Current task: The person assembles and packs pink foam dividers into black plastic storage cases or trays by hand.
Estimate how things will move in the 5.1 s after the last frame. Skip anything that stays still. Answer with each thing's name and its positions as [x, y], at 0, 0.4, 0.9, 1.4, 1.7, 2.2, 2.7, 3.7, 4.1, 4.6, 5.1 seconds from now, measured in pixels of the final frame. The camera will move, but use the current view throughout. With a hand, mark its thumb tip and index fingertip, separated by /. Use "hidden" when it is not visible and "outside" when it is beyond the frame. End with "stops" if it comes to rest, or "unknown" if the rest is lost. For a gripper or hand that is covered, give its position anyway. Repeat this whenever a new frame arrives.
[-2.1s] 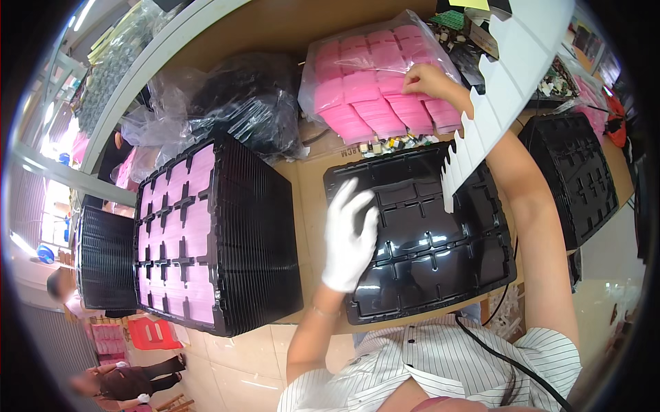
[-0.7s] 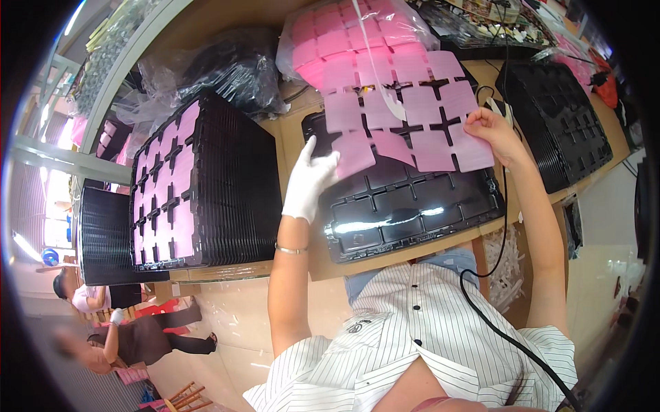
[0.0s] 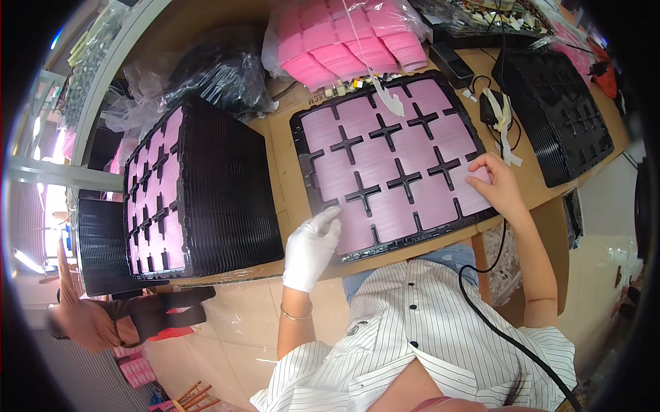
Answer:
black plastic tray: [392, 165] [392, 165] [392, 165] [392, 165] [392, 165] [396, 167] [264, 142] [165, 188] [157, 196] stops
pink foam divider sheet: [392, 163] [395, 164] [395, 165] [395, 166] [393, 163] [396, 164] [267, 140] [164, 188] [155, 196] stops
long white notched tape strip: [366, 62] [366, 62] [366, 62] [366, 62] [366, 62] [366, 62] [366, 62] [366, 62] [409, 22] [325, 76] [305, 89]
left hand: [336, 223]/[334, 211] [325, 180]/[313, 177] [324, 145]/[324, 132] [339, 204]/[343, 190] [347, 222]/[345, 218] [328, 232]/[307, 213] [170, 259]/[150, 237] [126, 249]/[119, 244] [220, 187]/[187, 160] [362, 156]/[367, 141] [322, 163]/[326, 151]
right hand: [470, 179]/[474, 169] [476, 137]/[481, 137] [442, 102]/[437, 98] [462, 166]/[453, 152] [474, 187]/[468, 174] [507, 178]/[493, 154] [540, 175]/[531, 148] [506, 164]/[480, 152] [431, 91]/[405, 81] [384, 181]/[374, 167] [361, 208]/[375, 205]

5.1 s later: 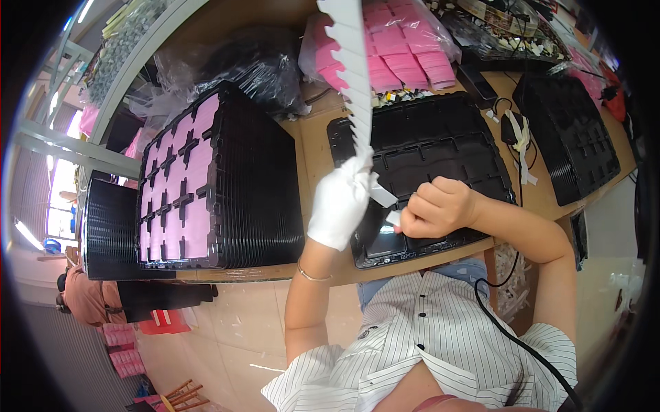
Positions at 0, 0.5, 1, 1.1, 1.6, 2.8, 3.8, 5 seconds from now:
long white notched tape strip: [356, 93] [300, 101] [317, 97] [315, 102] [318, 108] [320, 109] [328, 105] [311, 119]
small white tape piece: [394, 218] [360, 147] [360, 144] stops
small white tape piece: hidden hidden [367, 147] [367, 146] [369, 146] [439, 116] [457, 120] [457, 120]
small white tape piece: hidden hidden hidden hidden hidden hidden [399, 193] [383, 231]
left hand: [363, 165]/[366, 156] [329, 177]/[326, 162] [335, 175]/[331, 157] [338, 177]/[332, 158] [331, 177]/[329, 157] [329, 178]/[329, 158] [362, 172]/[364, 163] [342, 172]/[344, 162]
right hand: [398, 212]/[412, 209] [360, 148]/[371, 138] [372, 142]/[366, 127] [371, 144]/[362, 126] [374, 147]/[369, 130] [441, 112]/[443, 112] [394, 201]/[396, 196] [387, 235]/[387, 229]

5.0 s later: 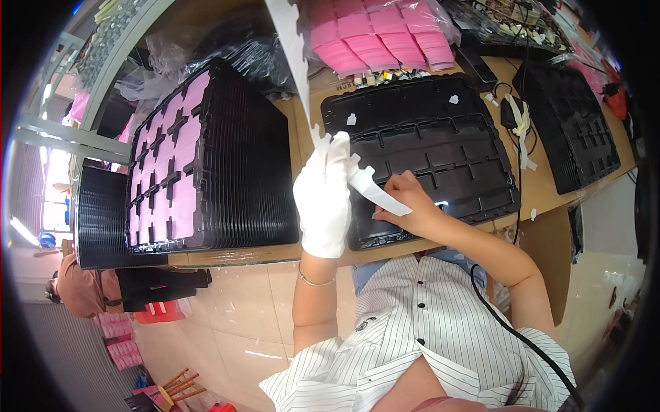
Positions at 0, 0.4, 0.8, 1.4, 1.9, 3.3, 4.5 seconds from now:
long white notched tape strip: [303, 93] [326, 88] [341, 79] [323, 53] [323, 69] [445, 65] [445, 65]
small white tape piece: hidden hidden [388, 188] [489, 189] [488, 190] [490, 195] hidden
left hand: [334, 145]/[337, 136] [354, 150]/[357, 144] [371, 148]/[375, 137] [387, 149]/[389, 145] [376, 154]/[380, 161] [368, 181]/[364, 185] [354, 184]/[359, 182]
right hand: [382, 216]/[382, 209] [399, 164]/[398, 159] [402, 193]/[400, 190] [493, 190]/[494, 179] [493, 184]/[498, 183] [493, 191]/[500, 190] [380, 210]/[385, 205]

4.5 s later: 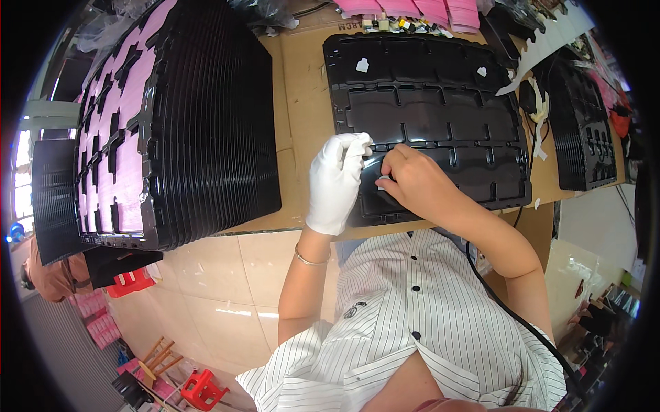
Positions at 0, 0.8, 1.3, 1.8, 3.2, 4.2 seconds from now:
small white tape piece: [383, 183] [405, 76] hidden hidden hidden hidden
left hand: [359, 143]/[363, 141] [370, 147]/[367, 143] [374, 151]/[373, 146] [377, 153]/[374, 145] [362, 151]/[362, 146] [354, 151]/[359, 146]
right hand: [384, 176]/[391, 171] [402, 62]/[386, 63] [364, 70]/[372, 62] [370, 65]/[374, 60] [475, 71]/[476, 66] [481, 77]/[483, 77]

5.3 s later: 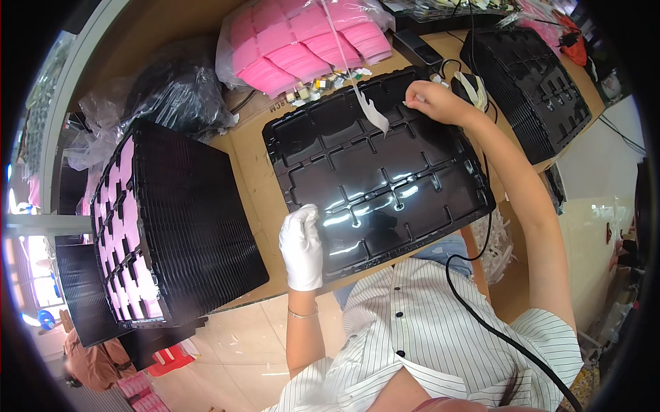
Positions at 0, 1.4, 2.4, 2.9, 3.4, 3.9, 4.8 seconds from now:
pink foam divider sheet: hidden hidden hidden [301, 19] [297, 25] [296, 18] [364, 141]
left hand: [311, 217]/[312, 212] [311, 217]/[312, 211] [315, 211]/[309, 201] [324, 144]/[319, 135] [330, 108]/[326, 103] [352, 46]/[337, 26] [319, 188]/[285, 174]
right hand: [412, 102]/[413, 100] [408, 92]/[415, 89] [534, 241]/[541, 233] [367, 53]/[357, 41] [355, 33]/[358, 27] [348, 9]/[348, 5] [456, 164]/[452, 157]

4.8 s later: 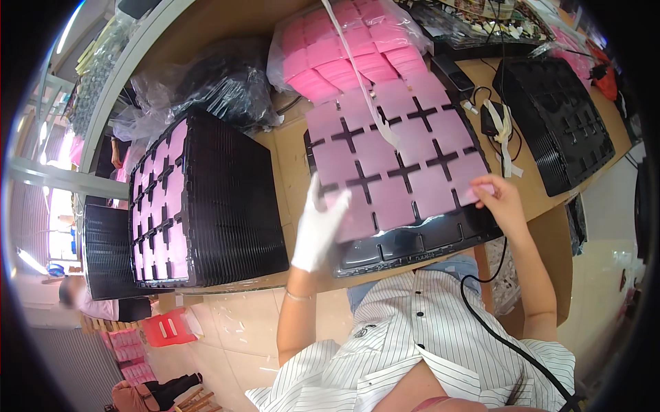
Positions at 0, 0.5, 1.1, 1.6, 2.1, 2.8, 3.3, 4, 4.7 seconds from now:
black plastic tray: [400, 191] [400, 191] [400, 191] [400, 191] [400, 191] [388, 176] [162, 205] stops
pink foam divider sheet: [392, 157] [401, 183] [405, 182] [403, 182] [402, 183] [389, 172] [163, 203] [158, 210] [158, 210]
long white notched tape strip: [359, 77] [359, 77] [359, 77] [359, 77] [359, 77] [359, 77] [359, 77] [359, 77] [305, 99]
left hand: [346, 193]/[318, 176] [354, 245]/[338, 221] [375, 144]/[370, 138] [340, 178]/[340, 164] [353, 242]/[353, 226] [308, 250]/[286, 221] [119, 271]/[117, 263] [113, 258]/[100, 257] [370, 178]/[372, 163]
right hand: [474, 187]/[471, 181] [484, 224]/[481, 219] [404, 132]/[403, 127] [453, 137]/[449, 129] [477, 210]/[470, 196] [529, 201]/[517, 166] [524, 193]/[510, 160] [464, 153]/[459, 117] [386, 202]/[386, 168]

